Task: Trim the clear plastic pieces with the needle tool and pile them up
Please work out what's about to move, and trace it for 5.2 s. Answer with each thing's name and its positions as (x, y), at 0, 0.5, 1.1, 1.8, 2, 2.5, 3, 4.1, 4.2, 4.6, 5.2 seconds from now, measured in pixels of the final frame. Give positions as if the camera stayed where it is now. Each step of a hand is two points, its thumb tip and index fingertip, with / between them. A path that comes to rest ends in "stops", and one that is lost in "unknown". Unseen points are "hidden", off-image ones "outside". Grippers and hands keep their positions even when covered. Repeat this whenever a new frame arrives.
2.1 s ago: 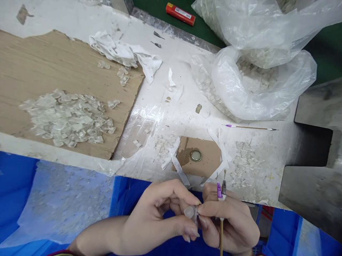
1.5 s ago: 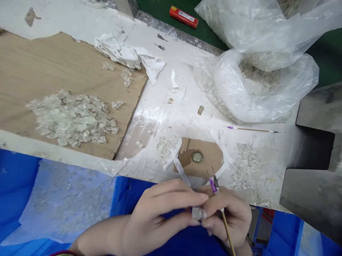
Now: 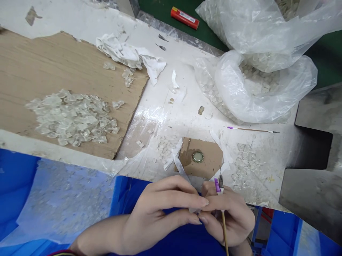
needle tool with wooden handle: (223, 219) (225, 219) (223, 216) (216, 165) (221, 175) (247, 184) (236, 185) (239, 194) (240, 195) (232, 210) (243, 192)
clear plastic piece: hidden hidden hidden hidden hidden hidden (175, 173) (183, 189) (183, 189) (183, 186) (179, 183)
left hand: (203, 218)/(210, 211) (208, 224)/(212, 221) (199, 220)/(207, 219) (81, 116)/(77, 107) (127, 138)/(133, 133) (131, 143)/(138, 139) (178, 173)/(180, 174) (188, 192)/(181, 192) (189, 192)/(181, 193) (190, 189)/(183, 192) (183, 180)/(184, 180)
right hand: (204, 212)/(195, 215) (206, 217)/(198, 228) (200, 220)/(196, 225) (214, 161)/(210, 156) (202, 162)/(201, 159) (208, 159)/(204, 159) (204, 161)/(199, 163) (212, 186)/(206, 191) (210, 187)/(204, 190) (204, 195)/(195, 195) (208, 166)/(207, 166)

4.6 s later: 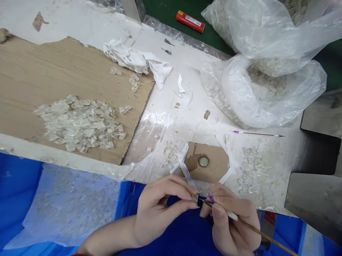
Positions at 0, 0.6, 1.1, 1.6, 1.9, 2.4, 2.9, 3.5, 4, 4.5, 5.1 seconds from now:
needle tool with wooden handle: (248, 225) (253, 202) (263, 211) (261, 232) (261, 231) (265, 233) (254, 199) (262, 231) (261, 231) (262, 224) (263, 216)
clear plastic piece: (195, 198) (192, 195) (196, 201) (197, 205) (197, 206) (196, 207) (194, 201) (197, 204) (196, 204) (195, 202) (195, 201)
left hand: (202, 201)/(195, 204) (196, 192)/(196, 192) (200, 200)/(194, 198) (201, 206)/(195, 202) (201, 206)/(195, 202) (203, 207)/(195, 203) (200, 205)/(191, 201) (202, 212)/(193, 202) (203, 211)/(194, 202) (197, 202)/(196, 198) (198, 200)/(197, 195)
right hand: (216, 207)/(210, 209) (216, 173)/(215, 174) (232, 195)/(224, 197) (222, 216)/(218, 215) (220, 216)/(217, 213) (228, 216)/(222, 210) (213, 168)/(210, 172) (222, 215)/(217, 214) (220, 217)/(214, 215) unknown

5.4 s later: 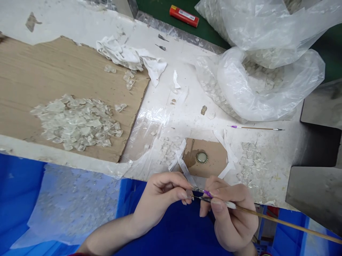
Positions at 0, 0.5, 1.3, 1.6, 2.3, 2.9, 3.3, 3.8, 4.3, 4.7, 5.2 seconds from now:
needle tool with wooden handle: (252, 212) (251, 213) (248, 220) (247, 223) (278, 216) (251, 159) (287, 166) (243, 216) (226, 215) (231, 223) (250, 226)
clear plastic piece: (189, 194) (190, 195) (191, 196) (190, 194) (188, 191) (190, 194) (192, 191) (206, 203) (204, 219) (205, 240) (201, 233)
clear plastic piece with stem: hidden hidden hidden hidden hidden hidden (272, 155) (221, 214) (208, 223) (209, 242) (203, 236)
left hand: (193, 192)/(191, 189) (193, 194)/(191, 192) (196, 196)/(190, 193) (199, 199)/(190, 193) (197, 193)/(188, 197) (190, 194)/(187, 199) (196, 196)/(189, 197) (219, 215)/(205, 209) (217, 227)/(209, 237) (203, 244)/outside (218, 252)/(218, 230)
right hand: (216, 200)/(208, 201) (214, 201)/(207, 201) (212, 204)/(203, 203) (209, 204)/(199, 200) (237, 188)/(233, 183) (247, 149)/(247, 152) (272, 152)/(282, 162) (227, 227)/(232, 208) (204, 230)/(219, 210) (201, 251)/(224, 232) (201, 230)/outside

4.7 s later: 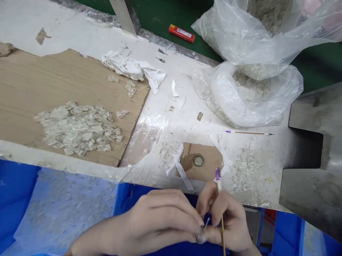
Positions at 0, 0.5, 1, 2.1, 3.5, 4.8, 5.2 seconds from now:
needle tool with wooden handle: (222, 219) (239, 221) (232, 212) (221, 201) (243, 221) (249, 214) (244, 222)
clear plastic piece: (199, 235) (195, 228) (188, 217) (175, 180) (189, 202) (191, 199) (191, 202)
clear plastic piece with stem: (203, 236) (197, 231) (192, 218) (179, 181) (193, 208) (195, 205) (195, 208)
left hand: (197, 239)/(223, 245) (210, 244)/(210, 224) (201, 223)/(213, 209) (175, 181)/(184, 173) (204, 225)/(199, 194) (205, 216)/(201, 194) (206, 222)/(203, 195)
right hand: (196, 244)/(217, 228) (196, 227)/(202, 251) (217, 219)/(209, 206) (205, 171)/(199, 175) (222, 216)/(217, 214) (228, 203)/(224, 201) (226, 217)/(224, 213)

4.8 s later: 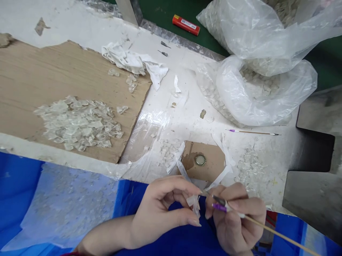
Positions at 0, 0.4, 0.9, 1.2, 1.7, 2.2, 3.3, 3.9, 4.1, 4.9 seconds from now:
needle tool with wooden handle: (256, 223) (251, 233) (249, 235) (244, 234) (237, 199) (251, 196) (252, 232) (261, 227) (252, 224) (224, 215)
clear plastic piece: (192, 202) (193, 205) (192, 206) (192, 206) (186, 199) (192, 197) (192, 210) (192, 209) (195, 210) (198, 208)
clear plastic piece with stem: (197, 208) (197, 212) (196, 214) (197, 212) (191, 205) (196, 204) (196, 216) (196, 215) (198, 217) (200, 213)
left hand: (208, 222)/(203, 197) (208, 229)/(205, 199) (204, 231)/(203, 197) (207, 231)/(204, 199) (201, 217)/(201, 191) (207, 215)/(204, 191) (208, 235)/(205, 205) (210, 232)/(207, 204) (207, 232)/(212, 205) (210, 226)/(216, 202)
right hand: (233, 208)/(228, 206) (230, 225)/(229, 221) (226, 225)/(226, 221) (232, 225)/(233, 225) (208, 167)/(208, 170) (225, 178)/(223, 183) (229, 223)/(228, 224) (246, 217)/(240, 212) unknown

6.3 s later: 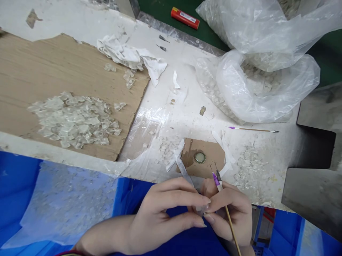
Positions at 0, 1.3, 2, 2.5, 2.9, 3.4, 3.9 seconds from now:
clear plastic piece: (202, 208) hidden (200, 206) (199, 207) (199, 209) (202, 215) (202, 214)
clear plastic piece with stem: (204, 210) hidden (202, 210) (202, 210) (204, 210) (206, 216) (206, 214)
left hand: (210, 223)/(216, 209) (203, 222)/(225, 213) (206, 221)/(213, 204) (208, 227)/(211, 207) (209, 219)/(212, 209) (210, 225)/(213, 218) (203, 221)/(205, 211)
right hand: (197, 213)/(202, 219) (198, 221)/(206, 227) (196, 211)/(197, 215) (205, 211)/(198, 216) (200, 212)/(199, 219) (208, 217)/(199, 226) (208, 223)/(199, 222)

